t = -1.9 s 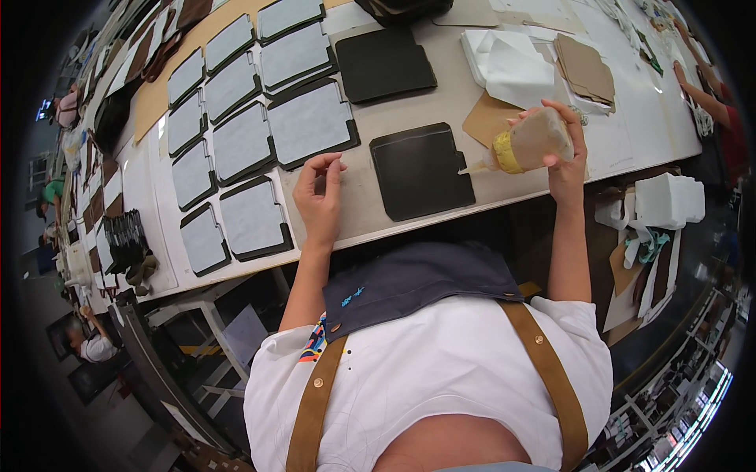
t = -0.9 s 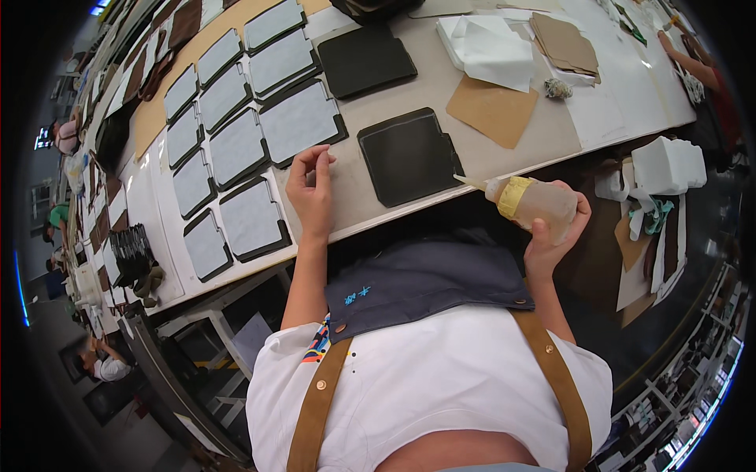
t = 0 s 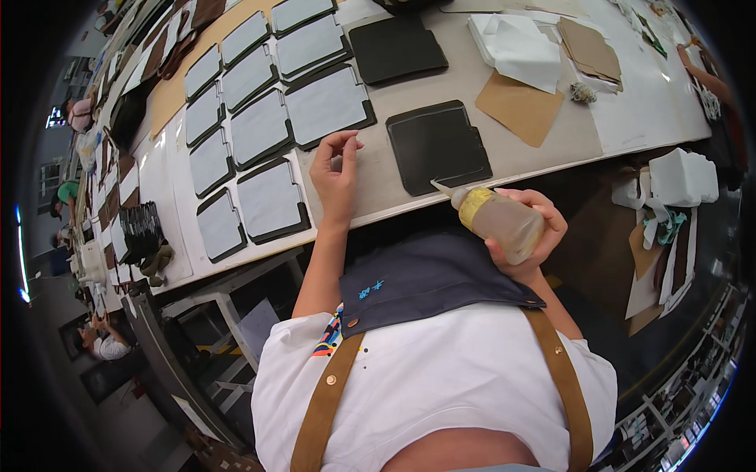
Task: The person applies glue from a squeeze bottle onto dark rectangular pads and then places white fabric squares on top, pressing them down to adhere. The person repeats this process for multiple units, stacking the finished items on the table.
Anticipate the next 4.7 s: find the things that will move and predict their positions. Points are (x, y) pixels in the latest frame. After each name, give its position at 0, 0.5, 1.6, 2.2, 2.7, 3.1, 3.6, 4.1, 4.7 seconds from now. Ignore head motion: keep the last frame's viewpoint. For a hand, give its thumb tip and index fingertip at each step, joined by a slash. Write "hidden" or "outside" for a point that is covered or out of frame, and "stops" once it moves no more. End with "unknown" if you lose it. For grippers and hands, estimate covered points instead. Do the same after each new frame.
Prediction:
glue squeeze bottle with yellow band: (496, 219) (565, 159) (579, 132) stops
white fabric square: (522, 51) (522, 51) (521, 42) (387, 115) (427, 114) (437, 120) (317, 109) (412, 103) (401, 117)
white fabric square: hidden hidden (519, 46) (388, 116) (432, 115) (449, 102) (511, 38) stops
left hand: (353, 140)/(354, 134) (352, 142)/(353, 136) (351, 144)/(354, 137) (355, 146)/(363, 123) (390, 115)/(378, 96) (421, 121)/(410, 114) (295, 124)/(297, 129) (392, 119)/(383, 112) (372, 120)/(358, 96)
right hand: (479, 242)/(538, 208) (606, 183)/(586, 145) (547, 55)/(560, 56) (413, 107)/(415, 90) (437, 104)/(469, 106) (443, 106)/(476, 109) (522, 20)/(539, 23) (413, 122)/(415, 89) (406, 121)/(408, 77)

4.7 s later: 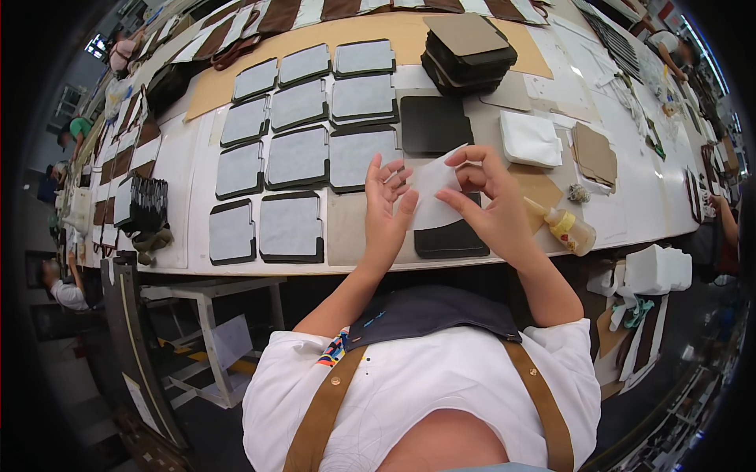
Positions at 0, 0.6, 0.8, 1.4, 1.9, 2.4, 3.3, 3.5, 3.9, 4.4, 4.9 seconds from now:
white fabric square: (435, 191) (459, 211) (458, 214) (462, 233) (451, 221) stops
left hand: (411, 187)/(401, 161) (427, 187)/(444, 190) (430, 193)/(444, 196) (433, 234)/(423, 196) (425, 230)/(423, 208) (426, 230)/(421, 210) (423, 230)/(419, 209) (423, 230)/(419, 209) (416, 226)/(418, 208) (422, 230)/(417, 206) (426, 228)/(427, 195)
right hand: (443, 198)/(454, 163) (487, 222)/(486, 191) (486, 215)/(485, 210) (489, 226)/(487, 227) (475, 214)/(482, 215) (475, 213)/(483, 210) (476, 219)/(479, 206) (476, 218)/(479, 205) (474, 220)/(478, 205) (472, 224)/(478, 207) (476, 223)/(481, 199)

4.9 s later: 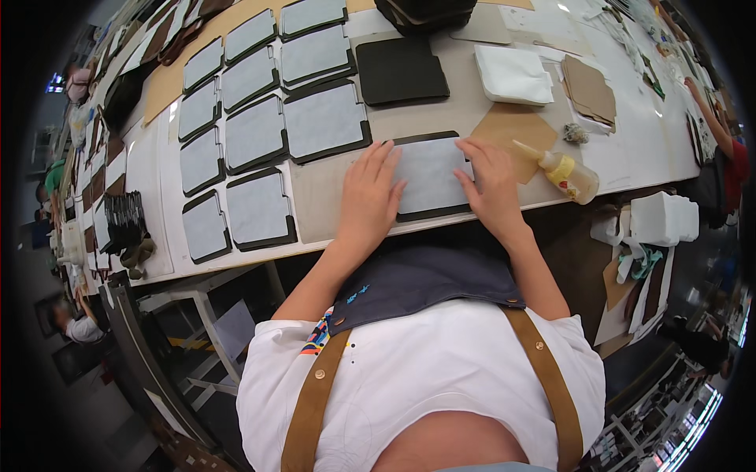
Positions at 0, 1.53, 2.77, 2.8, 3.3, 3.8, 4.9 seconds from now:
dark rectangular pad: (430, 176) (430, 176) (425, 174) (425, 174) (424, 173) (357, 156) hidden
white fabric square: (430, 176) (420, 171) (424, 174) (424, 174) (424, 171) (356, 156) hidden
left hand: (403, 186)/(398, 150) (478, 216)/(465, 153) (362, 218)/(373, 195) (351, 210)/(370, 192) (335, 185)/(373, 185) (321, 151)/(321, 154) (211, 80)/(276, 45)
right hand: (459, 174)/(462, 147) (514, 169)/(515, 146) (450, 216)/(454, 205) (451, 215)/(454, 205) (456, 207)/(461, 204) (478, 187)/(476, 179) (462, 176)/(463, 159)

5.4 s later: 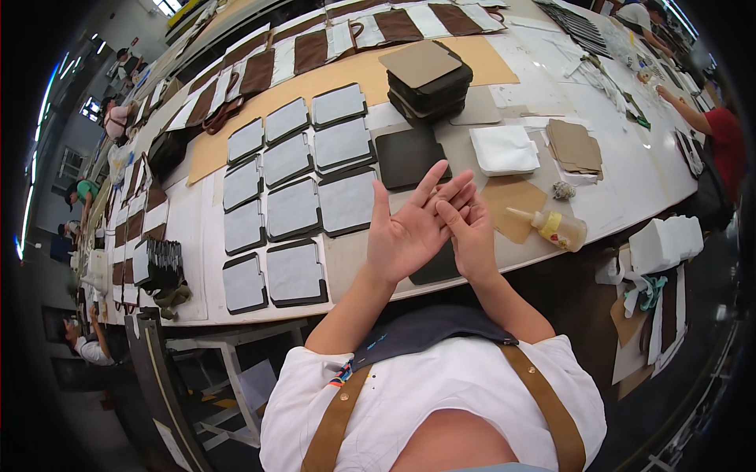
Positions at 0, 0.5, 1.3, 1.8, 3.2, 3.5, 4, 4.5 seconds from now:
left hand: (375, 177)/(446, 161) (400, 204)/(457, 170) (464, 271)/(464, 189) (385, 186)/(454, 167) (416, 217)/(473, 187) (409, 224)/(473, 187) (402, 221)/(470, 187) (427, 231)/(485, 197)
right hand: (441, 203)/(441, 185) (457, 198)/(452, 193) (479, 194)/(454, 212) (489, 184)/(462, 183) (508, 189)/(486, 212) (512, 192)/(485, 216) (497, 205)/(484, 210) (520, 192)/(492, 221)

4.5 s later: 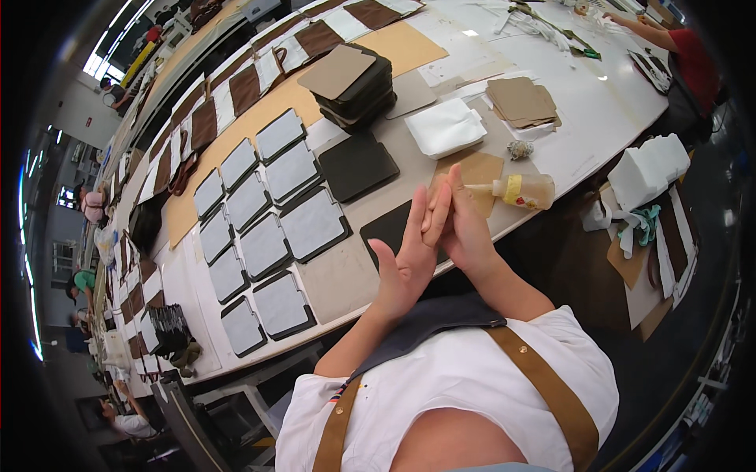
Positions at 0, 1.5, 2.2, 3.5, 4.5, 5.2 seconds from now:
gray speckled crumpled wad: (520, 150) (520, 150) (520, 147) (414, 202) (437, 167) (426, 178)
left hand: (364, 240)/(425, 185) (342, 214)/(413, 179) unknown
right hand: (461, 168)/(440, 207) (437, 199)/(420, 199) (523, 153)/(523, 139) (408, 215)/(409, 197) (441, 170)/(429, 165) (429, 180)/(425, 175)

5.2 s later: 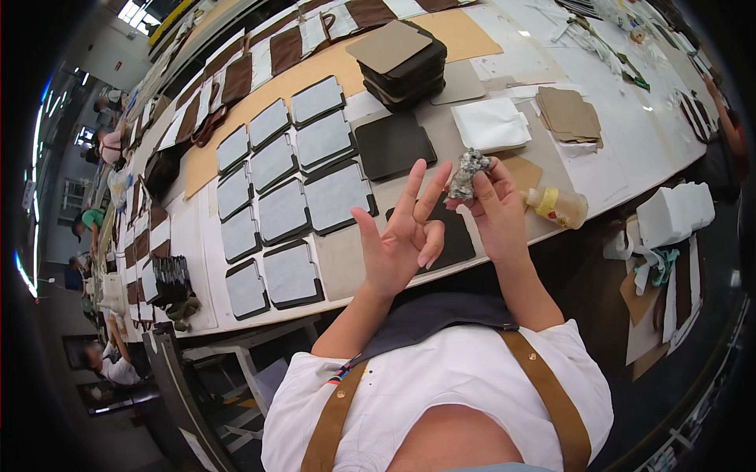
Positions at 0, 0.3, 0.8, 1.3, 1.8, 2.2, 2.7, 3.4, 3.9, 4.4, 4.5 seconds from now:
gray speckled crumpled wad: (468, 173) (460, 178) (464, 177) (464, 176) (450, 199) (444, 204) (442, 207) (479, 172) (443, 199) (447, 197) (438, 219)
left hand: (340, 207)/(422, 162) (346, 207)/(425, 167) (339, 194)/(425, 162) (337, 195)/(426, 159) (343, 186)/(431, 158) (346, 179)/(431, 158) (347, 184)/(433, 163) (350, 178)/(438, 165) (352, 177)/(437, 164) (342, 176)/(428, 152) (339, 173)/(432, 148)
right hand: (472, 177)/(469, 171) (457, 186)/(466, 176) (463, 181)/(472, 177) (459, 184)/(473, 182) (452, 203)/(464, 199) (444, 215)/(454, 206) (447, 218)/(453, 206) (470, 184)/(482, 176) (443, 220)/(450, 207) (444, 215)/(454, 204) (434, 231)/(438, 219)

